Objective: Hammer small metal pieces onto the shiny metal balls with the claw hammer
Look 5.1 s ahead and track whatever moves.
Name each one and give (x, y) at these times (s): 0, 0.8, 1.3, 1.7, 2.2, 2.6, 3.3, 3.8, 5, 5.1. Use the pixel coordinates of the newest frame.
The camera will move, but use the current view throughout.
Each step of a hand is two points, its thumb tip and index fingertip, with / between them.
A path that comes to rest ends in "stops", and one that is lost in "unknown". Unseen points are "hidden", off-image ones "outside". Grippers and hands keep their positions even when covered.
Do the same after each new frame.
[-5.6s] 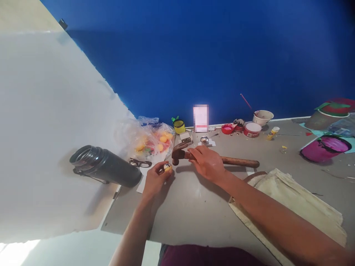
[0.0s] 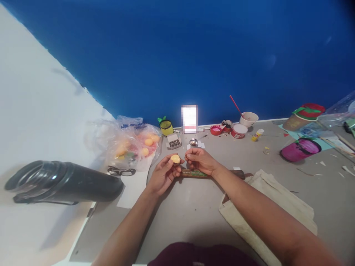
claw hammer with wooden handle: (202, 174) (202, 174) (202, 174) (202, 174) (202, 174) (202, 174) (202, 174) (202, 174) (203, 157) (202, 157)
yellow ball with shiny metal studs: (175, 159) (173, 159) (179, 162) (179, 162) (179, 164) (179, 164) (179, 166) (178, 163) (159, 159) (160, 159)
left hand: (175, 161)/(177, 156) (171, 157)/(177, 157) (180, 164)/(179, 157) (183, 167)/(179, 157) (183, 169)/(179, 159) (184, 169)/(179, 160) (185, 171)/(180, 161) (183, 168)/(178, 159) (165, 164)/(162, 155) (166, 164)/(163, 155)
right hand: (186, 156)/(187, 156) (186, 156)/(187, 155) (186, 156)/(186, 155) (185, 159)/(186, 158) (184, 162)/(184, 161) (183, 162)/(183, 162) (183, 165)/(184, 163) (183, 162)/(186, 161) (186, 156)/(185, 154) (186, 156)/(184, 153)

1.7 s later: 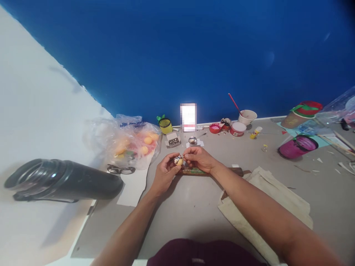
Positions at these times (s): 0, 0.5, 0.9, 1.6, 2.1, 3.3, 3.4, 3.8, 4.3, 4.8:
claw hammer with wooden handle: (201, 172) (201, 172) (201, 172) (201, 172) (201, 172) (201, 155) (201, 155) (207, 170) (206, 173) (203, 172)
yellow ball with shiny metal studs: (179, 160) (178, 162) (178, 162) (179, 164) (178, 161) (159, 157) (159, 157) (146, 157) hidden hidden
left hand: (182, 165)/(178, 155) (182, 167)/(178, 158) (183, 167)/(178, 158) (184, 169)/(179, 159) (182, 165)/(177, 157) (165, 162)/(162, 153) (165, 162)/(163, 153) (151, 152)/(147, 152) (172, 141)/(174, 145) (173, 139)/(174, 144)
right hand: (184, 157)/(185, 156) (183, 160)/(183, 159) (183, 160)/(183, 160) (182, 162)/(183, 161) (182, 160)/(185, 159) (185, 154)/(184, 152) (185, 154)/(183, 151) (182, 169)/(179, 162) (179, 175)/(179, 172) (178, 175)/(179, 171)

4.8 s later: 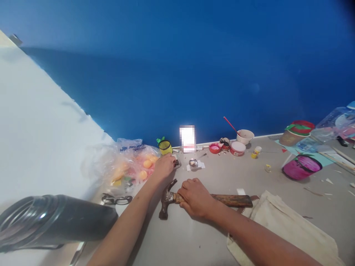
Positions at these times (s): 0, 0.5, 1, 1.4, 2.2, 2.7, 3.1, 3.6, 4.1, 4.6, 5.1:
yellow ball with shiny metal studs: hidden hidden (170, 159) (170, 158) (173, 187) (174, 189) (175, 188) (175, 188) (176, 188) (176, 189) (171, 188)
left hand: (174, 162)/(175, 167) (175, 161)/(176, 164) (172, 161)/(173, 163) (173, 160)/(174, 162) (177, 182)/(178, 183) (179, 193)/(177, 182) (178, 192)/(177, 180) (179, 192)/(178, 181) (179, 193)/(177, 181) (180, 193)/(178, 182) (171, 189)/(173, 179)
right hand: (180, 204)/(182, 199) (181, 204)/(182, 198) (180, 204)/(181, 198) (180, 205)/(180, 197) (182, 182)/(183, 182) (182, 188)/(182, 186) (181, 189)/(182, 188) (182, 189)/(182, 187) (181, 190)/(182, 188) (180, 191)/(185, 185) (181, 190)/(188, 191)

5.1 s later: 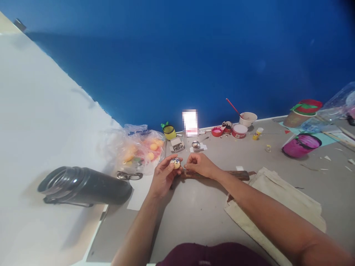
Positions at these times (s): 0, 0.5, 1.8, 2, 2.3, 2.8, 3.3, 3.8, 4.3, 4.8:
claw hammer with wooden handle: (208, 175) (211, 175) (208, 160) (210, 167) (214, 171) (209, 175) stops
yellow ball with shiny metal studs: (175, 163) (168, 164) (166, 164) (161, 160) (156, 158) (160, 156) hidden hidden hidden (170, 161)
left hand: (175, 163)/(177, 157) (169, 162)/(170, 159) (173, 166)/(171, 157) (168, 165)/(164, 154) (162, 162)/(158, 151) (169, 153)/(169, 158) (178, 146)/(181, 149) (176, 143)/(177, 146) (175, 143)/(177, 144) (178, 161)/(179, 159)
right hand: (184, 166)/(190, 167) (189, 178)/(191, 172) (190, 159)/(187, 154) (190, 163)/(188, 156) (190, 172)/(187, 167) (186, 179)/(185, 176) (186, 179)/(185, 174) (186, 180)/(184, 174) (185, 180)/(184, 174) (181, 165)/(181, 165)

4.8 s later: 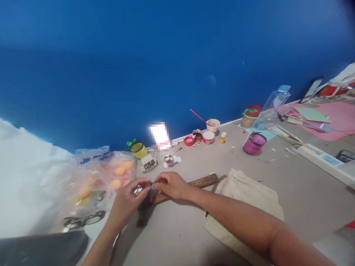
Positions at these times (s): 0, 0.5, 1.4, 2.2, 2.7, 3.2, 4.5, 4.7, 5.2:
claw hammer with wooden handle: (186, 188) (186, 188) (186, 188) (186, 188) (186, 188) (186, 188) (187, 191) (187, 188) (177, 176)
yellow ball with shiny metal studs: (138, 190) (150, 199) (158, 187) (148, 194) (149, 194) (149, 193) (141, 196) (127, 198) (130, 197)
small metal tack: (152, 183) hidden hidden (153, 190) (153, 191) (153, 191) hidden hidden hidden
left hand: (148, 186)/(149, 184) (154, 193)/(157, 189) (160, 193)/(162, 182) (154, 197)/(150, 187) (155, 198)/(151, 187) (154, 197)/(151, 186) (145, 197)/(144, 189) (133, 200)/(130, 190) (138, 197)/(133, 186)
right hand: (153, 190)/(154, 190) (154, 194)/(157, 191) (162, 189)/(164, 189) (154, 193)/(156, 191) (154, 193)/(156, 191) (152, 194)/(156, 191) (167, 205)/(166, 196) (167, 197)/(166, 194) (161, 180)/(156, 174)

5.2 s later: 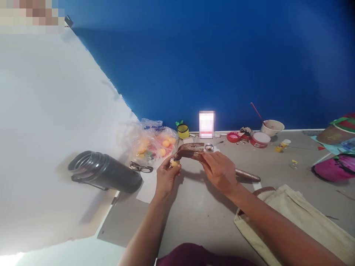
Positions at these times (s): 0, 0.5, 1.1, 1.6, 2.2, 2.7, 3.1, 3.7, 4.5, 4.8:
claw hammer with wooden handle: (217, 163) (220, 165) (222, 181) (220, 182) (219, 181) (219, 180) (220, 182) stops
yellow ball with shiny metal studs: (175, 163) (175, 164) (163, 162) hidden hidden hidden hidden (190, 166) (192, 164) (194, 163)
left hand: (181, 166)/(177, 156) (182, 166)/(178, 157) (169, 158)/(164, 156) (183, 146)/(186, 147) (185, 145)/(187, 148) (186, 145)/(187, 147) (187, 146)/(189, 149) (198, 163)/(195, 166) (198, 166)/(194, 157) (198, 166)/(194, 156)
right hand: (204, 160)/(199, 153) (203, 160)/(198, 152) (198, 176)/(195, 170) (195, 180)/(194, 176) (195, 179)/(195, 175) (195, 179)/(195, 175) (196, 180)/(195, 176) (196, 162)/(196, 163) (201, 162)/(200, 161) (201, 164)/(200, 164)

